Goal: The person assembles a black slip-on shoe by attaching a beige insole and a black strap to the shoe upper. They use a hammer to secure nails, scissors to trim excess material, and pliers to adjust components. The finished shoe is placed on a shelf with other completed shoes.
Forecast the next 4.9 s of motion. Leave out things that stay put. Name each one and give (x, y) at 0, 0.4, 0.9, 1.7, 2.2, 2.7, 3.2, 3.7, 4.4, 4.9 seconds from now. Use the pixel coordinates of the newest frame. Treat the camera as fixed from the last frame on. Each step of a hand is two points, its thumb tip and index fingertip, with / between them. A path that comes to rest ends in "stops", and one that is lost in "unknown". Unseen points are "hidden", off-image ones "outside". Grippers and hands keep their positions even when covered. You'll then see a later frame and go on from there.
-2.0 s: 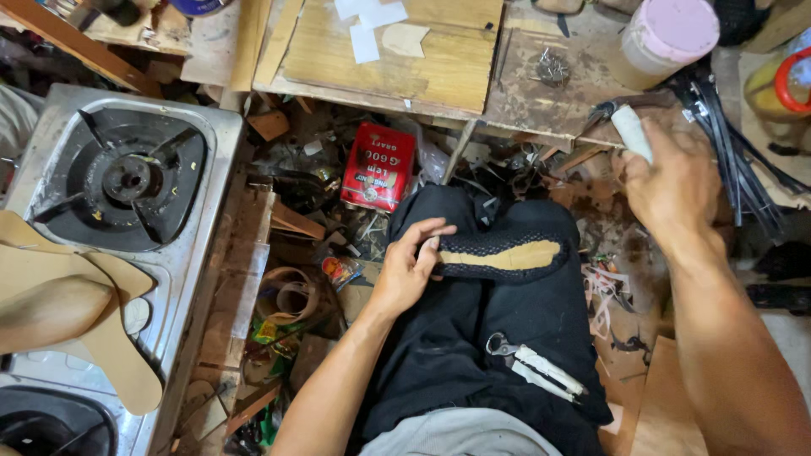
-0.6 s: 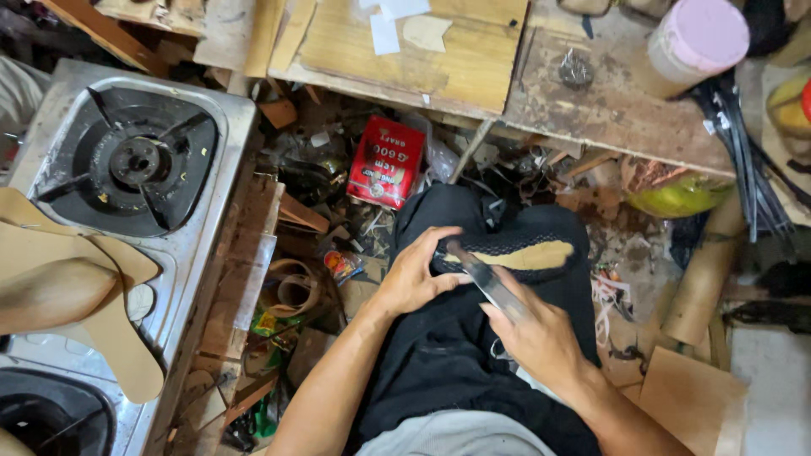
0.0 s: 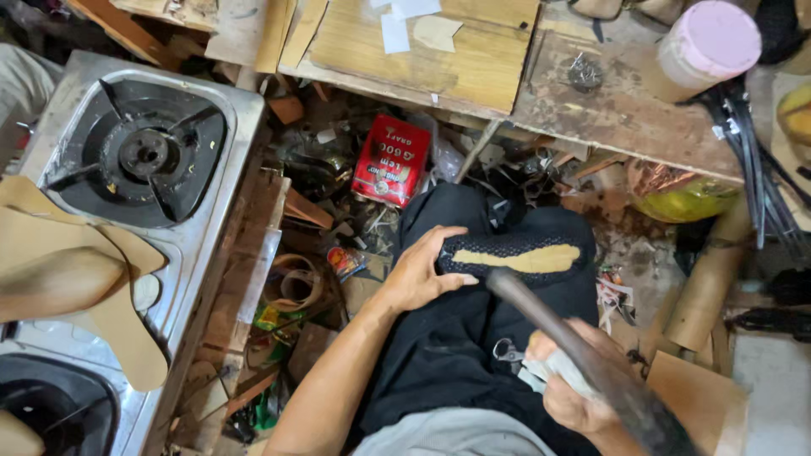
black mesh shoe on wooden last: (511, 258) (513, 258) (513, 252) (509, 253) (516, 255) (503, 261) (508, 257) (470, 214) (438, 227) (450, 253)
hammer with white-wrapped handle: (573, 370) (562, 367) (509, 286) (557, 334) (734, 431) (732, 366) (605, 295) outside (567, 371) (658, 163)
left hand: (466, 284)/(463, 230) (469, 282)/(461, 231) (467, 274)/(463, 228) (464, 278)/(456, 230) (483, 250)/(494, 216) (468, 256)/(478, 225) (479, 254)/(488, 218) (448, 222)/(490, 246) (409, 206)/(462, 220) (420, 227)/(470, 241)
right hand: (522, 338)/(520, 317) (505, 332)/(510, 306) (499, 300)/(509, 275) (524, 329)/(530, 306) (626, 398)/(616, 360) (637, 348)/(604, 334) (567, 307)/(573, 303) outside/(767, 440) (539, 374)/(558, 337) (635, 195)/(653, 155)

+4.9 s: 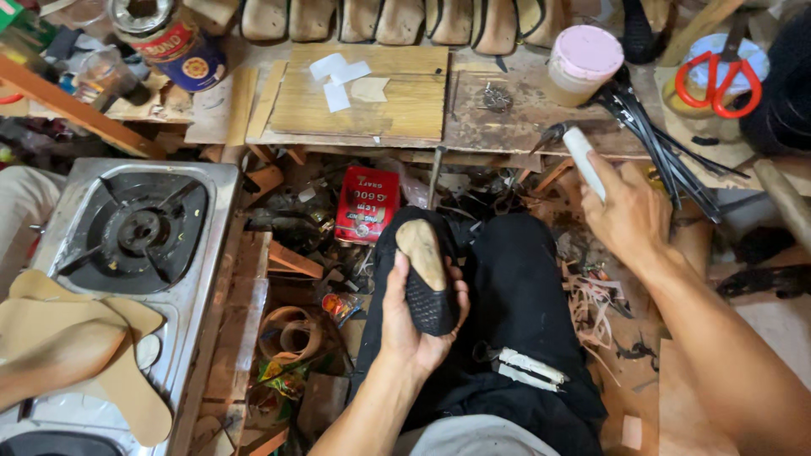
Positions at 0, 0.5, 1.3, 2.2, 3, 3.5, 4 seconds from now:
black mesh shoe on wooden last: (424, 272) (435, 272) (509, 328) (519, 344) (529, 324) stops
pliers with white-wrapped handles: (521, 367) (521, 367) (600, 243) (571, 139) stops
thin black strap: hidden hidden hidden (632, 136) (635, 164) (707, 98) (630, 304)
left hand: (395, 255)/(443, 259) (418, 269)/(462, 268) (478, 332)/(507, 367) (516, 411)/(478, 330) (575, 254)/(582, 200) (601, 182)/(611, 150) (547, 269)/(568, 201)
right hand: (587, 192)/(592, 155) (555, 222)/(563, 193) (617, 271)/(615, 238) (629, 156)/(643, 146) (638, 143)/(634, 139) (708, 168)/(715, 148) (620, 318)/(610, 291)

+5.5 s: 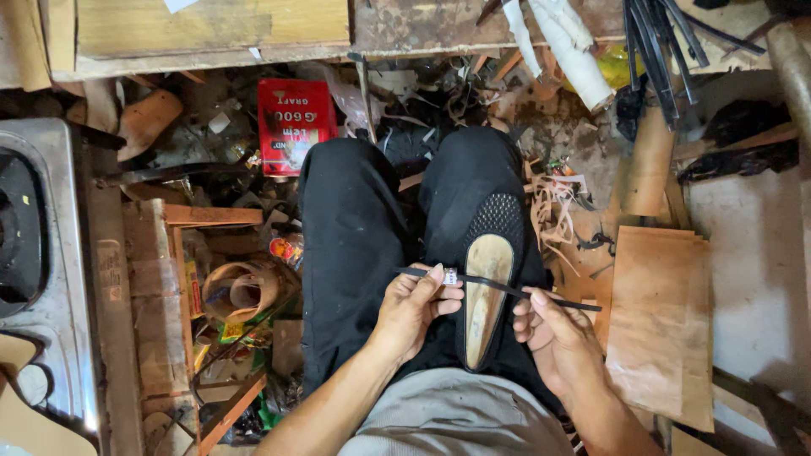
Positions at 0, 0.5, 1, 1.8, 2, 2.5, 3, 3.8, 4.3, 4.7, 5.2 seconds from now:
black mesh shoe on wooden last: (489, 281) (489, 281) (489, 281) (465, 288) (462, 296) (457, 310) (476, 318) (554, 340) (413, 253) (408, 257) (404, 252)
thin black strap: (497, 286) (507, 284) (511, 281) (472, 320) (459, 334) (447, 357) (475, 376) (458, 355) (402, 252) (412, 254) (413, 259)
left hand: (435, 270)/(444, 277) (470, 288)/(469, 294) (474, 290)/(475, 296) (433, 308)/(429, 309) (423, 316)/(419, 317) (414, 327)/(408, 327) (432, 353)/(424, 351) (500, 406)/(508, 320) (395, 286)/(396, 221) (408, 283)/(407, 223) (417, 285)/(415, 224)
right hand: (542, 299)/(530, 294) (546, 304)/(543, 298) (548, 302)/(542, 300) (510, 324)/(505, 315) (496, 331)/(490, 320) (487, 337)/(487, 308) (512, 345)/(493, 328) (541, 330)/(536, 309) (489, 307)/(488, 289) (415, 277)/(413, 266) (419, 268)/(419, 262)

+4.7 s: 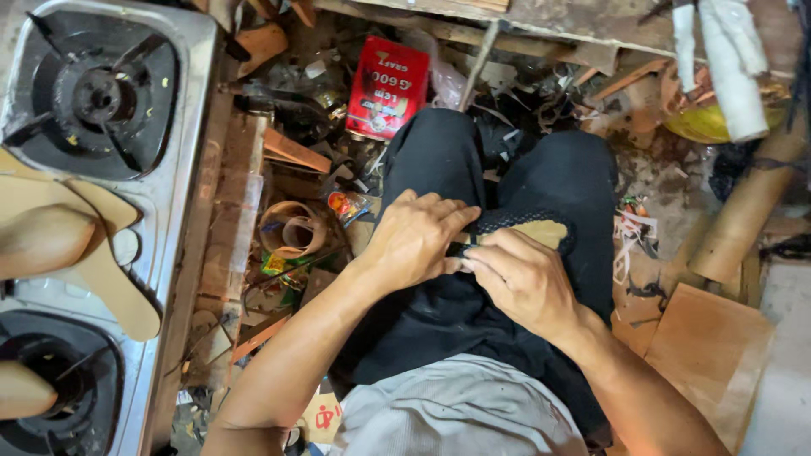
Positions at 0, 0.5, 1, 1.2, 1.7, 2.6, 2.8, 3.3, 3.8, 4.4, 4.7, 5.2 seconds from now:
black mesh shoe on wooden last: (494, 233) (506, 231) (502, 245) (498, 239) (527, 220) (532, 224) (532, 222) (532, 219) (518, 235) (511, 211) stops
thin black strap: (471, 241) (471, 246) (484, 246) (481, 250) (479, 245) (481, 255) (481, 245) (482, 245) (472, 245) (468, 211) (464, 209) hidden
left hand: (456, 268)/(474, 210) (465, 273)/(483, 214) (469, 275)/(487, 223) (467, 273)/(485, 220) (478, 271)/(490, 217) (481, 270)/(494, 220) (474, 265)/(491, 214) (481, 260)/(496, 213) (474, 261)/(490, 212) (480, 235)/(491, 184) (478, 234)/(484, 184) (470, 234)/(478, 182)
right hand: (471, 263)/(472, 251) (476, 256)/(477, 250) (475, 257)/(494, 244) (479, 248)/(496, 229) (487, 238)/(485, 229) (493, 254)/(496, 247) (490, 239)/(497, 232) (488, 247)/(488, 237) (485, 262)/(473, 243) (685, 88)/(712, 55) (722, 71)/(753, 45) (696, 76)/(763, 11)

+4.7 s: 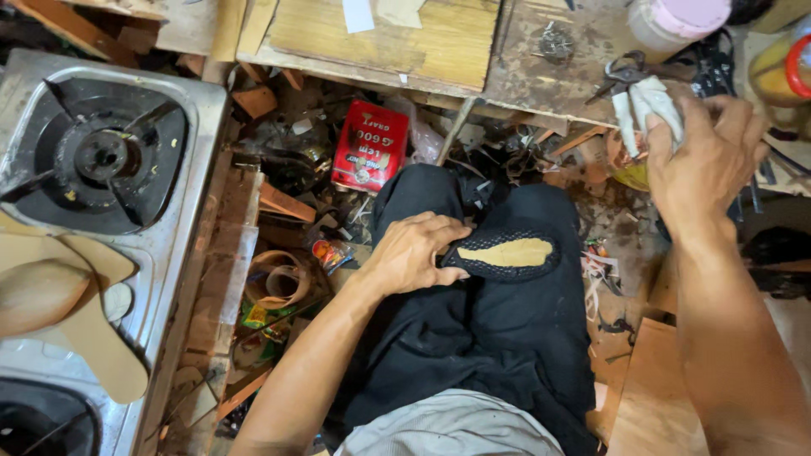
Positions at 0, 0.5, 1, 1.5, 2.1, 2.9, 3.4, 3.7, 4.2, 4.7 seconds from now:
hammer with white-wrapped handle: (659, 118) (659, 118) (659, 118) (659, 118) (659, 118) (549, 304) (602, 390) (576, 253) (646, 119) (669, 140)
pliers with white-wrapped handles: (636, 99) (636, 99) (622, 98) (607, 103) (511, 100) stops
red-handled scissors: hidden outside outside outside outside outside outside outside outside (810, 58)
left hand: (462, 278)/(465, 231) (454, 278)/(459, 230) (457, 277)/(461, 230) (459, 276)/(464, 231) (459, 278)/(462, 232) (465, 285)/(467, 236) (464, 282)/(467, 234) (457, 285)/(462, 236) (433, 278)/(450, 230) (438, 280)/(454, 231)
right hand: (656, 135)/(676, 116) (636, 139)/(680, 91) (628, 109)/(639, 83) (595, 112)/(617, 75) (543, 113)/(554, 91) (536, 337)/(543, 316) (539, 348)/(533, 342) (558, 281)/(587, 249) (618, 148)/(636, 117) (794, 57)/outside

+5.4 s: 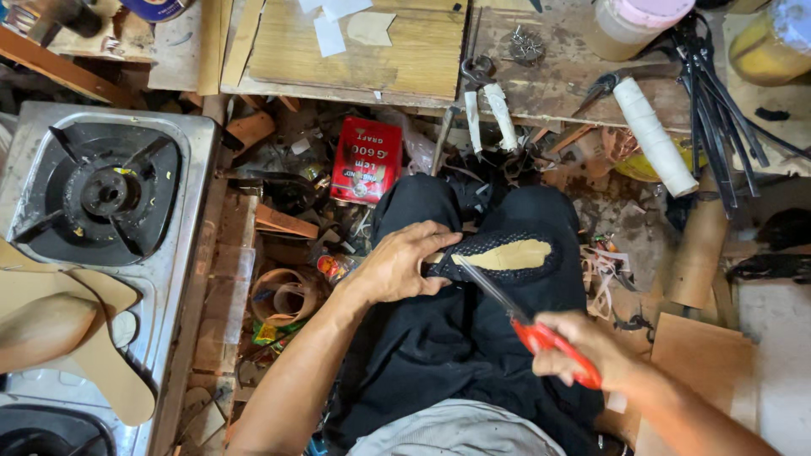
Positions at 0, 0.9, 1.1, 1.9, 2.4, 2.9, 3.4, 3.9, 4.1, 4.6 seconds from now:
black mesh shoe on wooden last: (484, 257) (511, 278) (524, 291) (490, 264) (481, 258) (475, 258) (474, 258) (472, 260) (459, 259) (481, 256)
thin black strap: (444, 258) (448, 280) (454, 291) (448, 273) (444, 263) (445, 260) (446, 259) (451, 257) (457, 257) (465, 250)
red-handled scissors: (530, 329) (522, 358) (526, 360) (560, 348) outside outside outside outside hidden hidden
left hand: (441, 285)/(457, 236) (443, 300)/(471, 252) (451, 315)/(480, 262) (438, 295)/(460, 244) (435, 289)/(455, 240) (433, 282)/(426, 235) (429, 286)/(422, 243) (435, 292)/(424, 252) (418, 285)/(413, 247) (255, 62)/(246, 67)
right hand: (535, 363)/(544, 356) (543, 383)/(526, 398) (550, 379)/(531, 401) (549, 372)/(533, 357) (766, 68)/(793, 62) (656, 71)/(673, 55) (643, 114)/(652, 101) (513, 183)/(516, 165) (505, 255)/(506, 238) (502, 312)/(501, 299)

